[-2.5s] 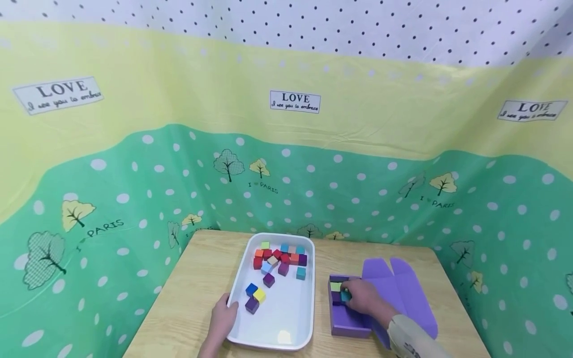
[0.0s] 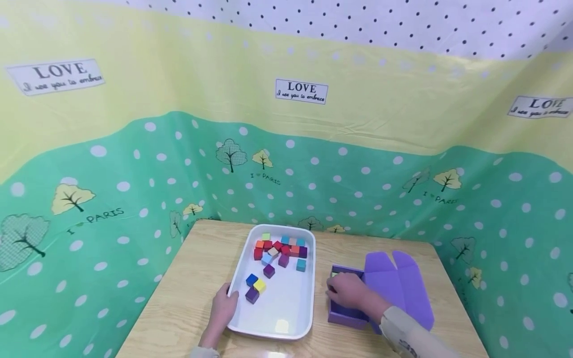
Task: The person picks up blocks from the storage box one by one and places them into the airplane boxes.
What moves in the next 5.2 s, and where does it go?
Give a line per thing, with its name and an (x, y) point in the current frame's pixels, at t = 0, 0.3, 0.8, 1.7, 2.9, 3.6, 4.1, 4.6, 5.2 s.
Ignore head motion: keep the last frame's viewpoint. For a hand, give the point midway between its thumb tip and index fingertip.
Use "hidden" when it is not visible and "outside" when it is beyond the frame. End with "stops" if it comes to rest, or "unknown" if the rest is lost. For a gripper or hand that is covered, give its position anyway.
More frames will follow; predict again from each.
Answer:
teal block: (301, 265) (301, 265) hidden hidden (354, 275) (355, 286) (354, 286) (353, 288) (355, 290)
right hand: (327, 296) (308, 296) (291, 271) (292, 267) (349, 279) (351, 292) (350, 293) (351, 295) (343, 296)

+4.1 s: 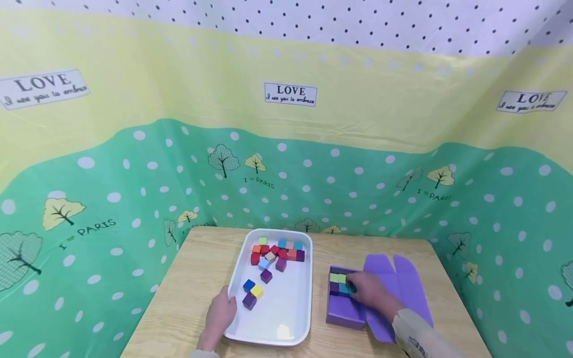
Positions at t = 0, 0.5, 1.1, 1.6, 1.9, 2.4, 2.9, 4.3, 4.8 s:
magenta-purple block: (281, 265) (281, 265) (281, 265) (281, 265) (281, 265) (281, 265) hidden (292, 265) (328, 276)
right hand: (348, 294) (349, 296) (341, 297) (319, 309) (325, 317) (291, 293) (265, 274) (287, 272) (323, 280)

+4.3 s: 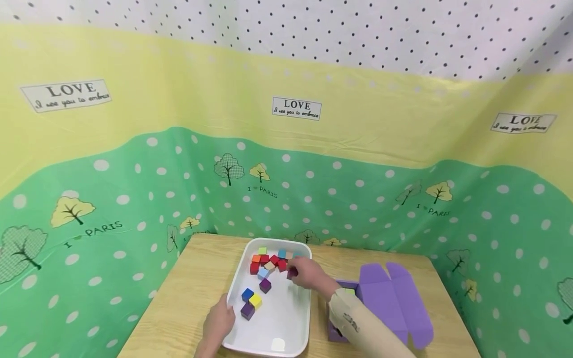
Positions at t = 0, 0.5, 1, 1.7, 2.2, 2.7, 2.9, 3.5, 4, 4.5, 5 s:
magenta-purple block: (292, 273) (327, 285) (334, 296) (337, 302) (334, 309) (334, 311) (333, 311) (334, 310) (335, 311) (337, 317) (336, 316)
right hand: (287, 280) (322, 289) (330, 300) (334, 307) (330, 314) (330, 317) (329, 317) (329, 318) (332, 320) (334, 325) (332, 325)

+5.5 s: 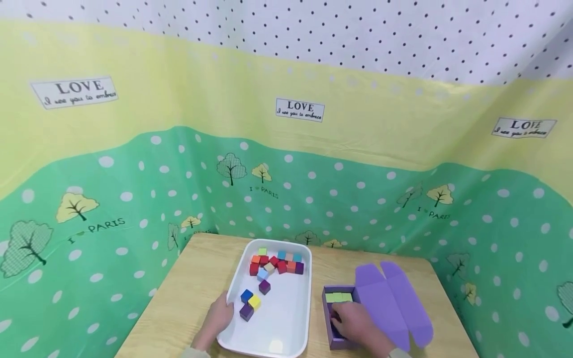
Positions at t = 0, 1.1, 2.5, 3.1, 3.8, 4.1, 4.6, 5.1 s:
dark purple block: (246, 312) (246, 312) (258, 316) (268, 317) (312, 307) (331, 307) (344, 308) (346, 314)
right hand: (331, 320) (251, 320) (250, 321) (262, 323) (307, 313) (325, 312) (341, 312) (345, 317)

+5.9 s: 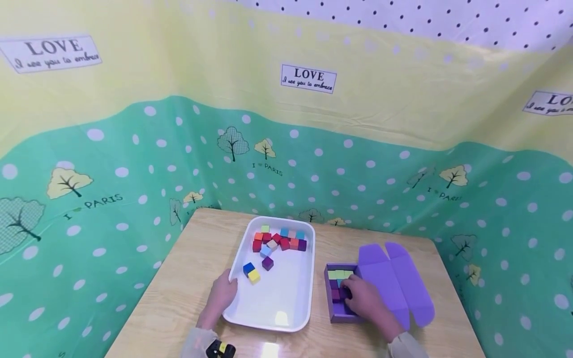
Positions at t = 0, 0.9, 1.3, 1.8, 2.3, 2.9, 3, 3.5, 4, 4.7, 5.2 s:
purple block: (268, 264) (268, 264) (268, 264) (268, 264) (268, 264) hidden hidden hidden (268, 269) (324, 271) (355, 278)
right hand: (341, 297) (341, 297) (340, 299) (338, 298) (296, 284) (255, 278) (254, 277) (259, 277) (262, 274) (318, 274) (352, 280)

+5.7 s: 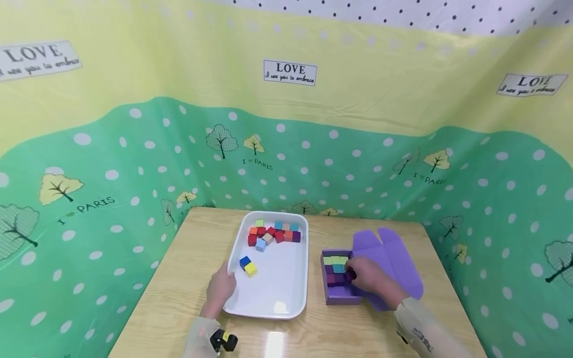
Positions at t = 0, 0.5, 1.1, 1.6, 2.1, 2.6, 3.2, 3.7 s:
right hand: (348, 278) (346, 278) (348, 281) (346, 282) (342, 281) (336, 274) (267, 275) (242, 274)

